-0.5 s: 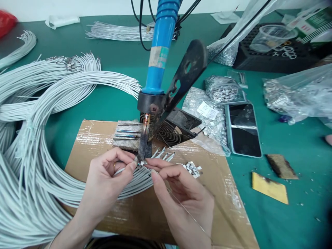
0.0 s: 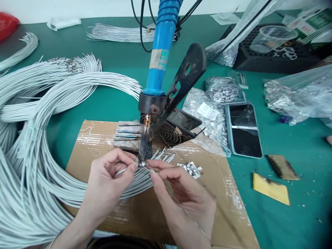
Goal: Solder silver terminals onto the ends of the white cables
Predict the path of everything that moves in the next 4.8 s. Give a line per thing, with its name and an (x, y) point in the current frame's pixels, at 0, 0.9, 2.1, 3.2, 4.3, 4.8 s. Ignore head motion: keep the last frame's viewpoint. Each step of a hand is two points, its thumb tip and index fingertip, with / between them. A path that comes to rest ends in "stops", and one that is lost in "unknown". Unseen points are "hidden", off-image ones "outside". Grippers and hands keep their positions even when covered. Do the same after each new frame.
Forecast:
white cable: (121, 171) (122, 171) (138, 218) (140, 224) (142, 229) (140, 227)
thin solder wire: (178, 203) (179, 206) (183, 236) (184, 247) (189, 247) outside
small silver terminal: (143, 164) (143, 164) (147, 205) (148, 212) (150, 217) (150, 214)
left hand: (138, 164)/(135, 170) (141, 164)/(136, 170) (151, 218)/(138, 215) (150, 225)/(139, 218) (154, 233)/(140, 226) (158, 229)/(140, 229)
right hand: (152, 172)/(155, 183) (152, 173)/(153, 182) (150, 191)/(149, 211) (152, 198)/(153, 218) (153, 207)/(152, 221) (158, 213)/(151, 221)

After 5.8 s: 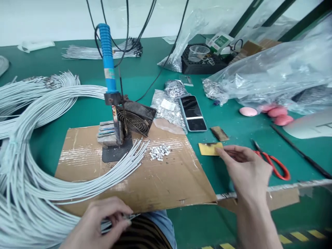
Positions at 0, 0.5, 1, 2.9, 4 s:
white cable: (123, 220) hidden hidden outside (125, 195)
thin solder wire: (168, 169) (151, 158) (148, 168) hidden hidden
yellow sponge: (211, 149) (123, 151) (121, 157) (213, 153) (213, 153)
left hand: (128, 216)/(133, 217) (115, 153)/(111, 144) (114, 157)/(114, 154) (132, 245)/(131, 248) (127, 188)/(130, 199)
right hand: (213, 145)/(224, 148) (130, 148)/(132, 147) (129, 154)/(128, 152) (181, 166)/(171, 172) (141, 176)/(138, 175)

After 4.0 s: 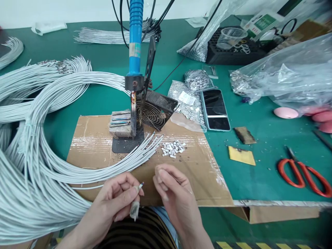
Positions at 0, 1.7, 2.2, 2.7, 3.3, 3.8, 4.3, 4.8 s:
white cable: (137, 189) (138, 184) (139, 186) (140, 189) (135, 188) (141, 196) (138, 185) (138, 184)
thin solder wire: hidden hidden (195, 227) (198, 232) (195, 212) (189, 211) (183, 210) (177, 209)
red-handled scissors: (299, 170) hidden (161, 210) (166, 213) (181, 208) (234, 189) (299, 168) (299, 168)
left hand: (140, 182)/(141, 193) (139, 178)/(143, 189) (140, 182)/(142, 191) (143, 187)/(146, 197) (140, 183)/(140, 199) (145, 190)/(143, 206) (142, 181)/(137, 194) (141, 180)/(136, 194)

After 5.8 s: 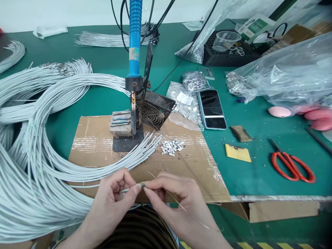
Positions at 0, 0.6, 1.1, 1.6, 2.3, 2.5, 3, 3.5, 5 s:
white cable: (127, 190) (137, 180) (126, 188) (121, 183) (110, 172) (116, 172) (120, 174) (123, 175) (122, 176)
thin solder wire: (182, 206) (177, 205) (174, 204) (198, 180) (196, 181) (196, 181) (195, 182) (176, 180) hidden
small silver terminal: hidden hidden hidden hidden (171, 155) (171, 155) (162, 158) (141, 168) (143, 174)
left hand: (140, 182)/(131, 196) (136, 175)/(135, 185) (143, 180)/(137, 186) (137, 177)/(131, 181) (122, 161)/(121, 166) (129, 162)/(126, 167) (135, 167)/(132, 170) (135, 168)/(135, 172) (140, 169)/(132, 176)
right hand: (146, 187)/(140, 196) (141, 181)/(136, 185) (145, 175)/(147, 190) (168, 159)/(168, 173) (184, 154)/(180, 156) (173, 154)/(172, 155) (163, 157)/(162, 157) (142, 164)/(141, 168) (145, 172)/(140, 168)

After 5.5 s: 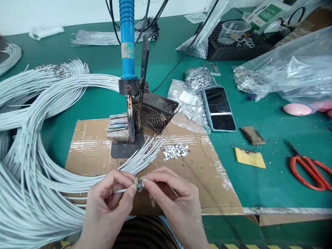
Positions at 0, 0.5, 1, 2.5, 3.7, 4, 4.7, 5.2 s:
white cable: (121, 191) (120, 190) (117, 180) (117, 153) stops
thin solder wire: (183, 202) (178, 200) hidden (162, 168) stops
small silver terminal: (141, 184) (140, 184) (140, 172) (134, 145) stops
left hand: (140, 186)/(133, 192) (138, 184)/(134, 192) (132, 172)/(130, 180) (129, 147)/(130, 151) stops
right hand: (143, 180)/(140, 183) (142, 179)/(138, 181) (165, 172)/(157, 154) (146, 153)/(148, 163) stops

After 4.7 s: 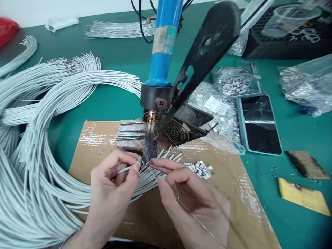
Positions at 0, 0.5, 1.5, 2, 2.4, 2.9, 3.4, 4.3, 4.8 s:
right hand: (161, 175)/(163, 192) (160, 175)/(164, 192) (160, 176)/(164, 192) (159, 176)/(162, 191) (158, 175)/(162, 190) (158, 176)/(162, 192) (159, 174)/(162, 190) (157, 174)/(159, 188) (155, 174)/(158, 187)

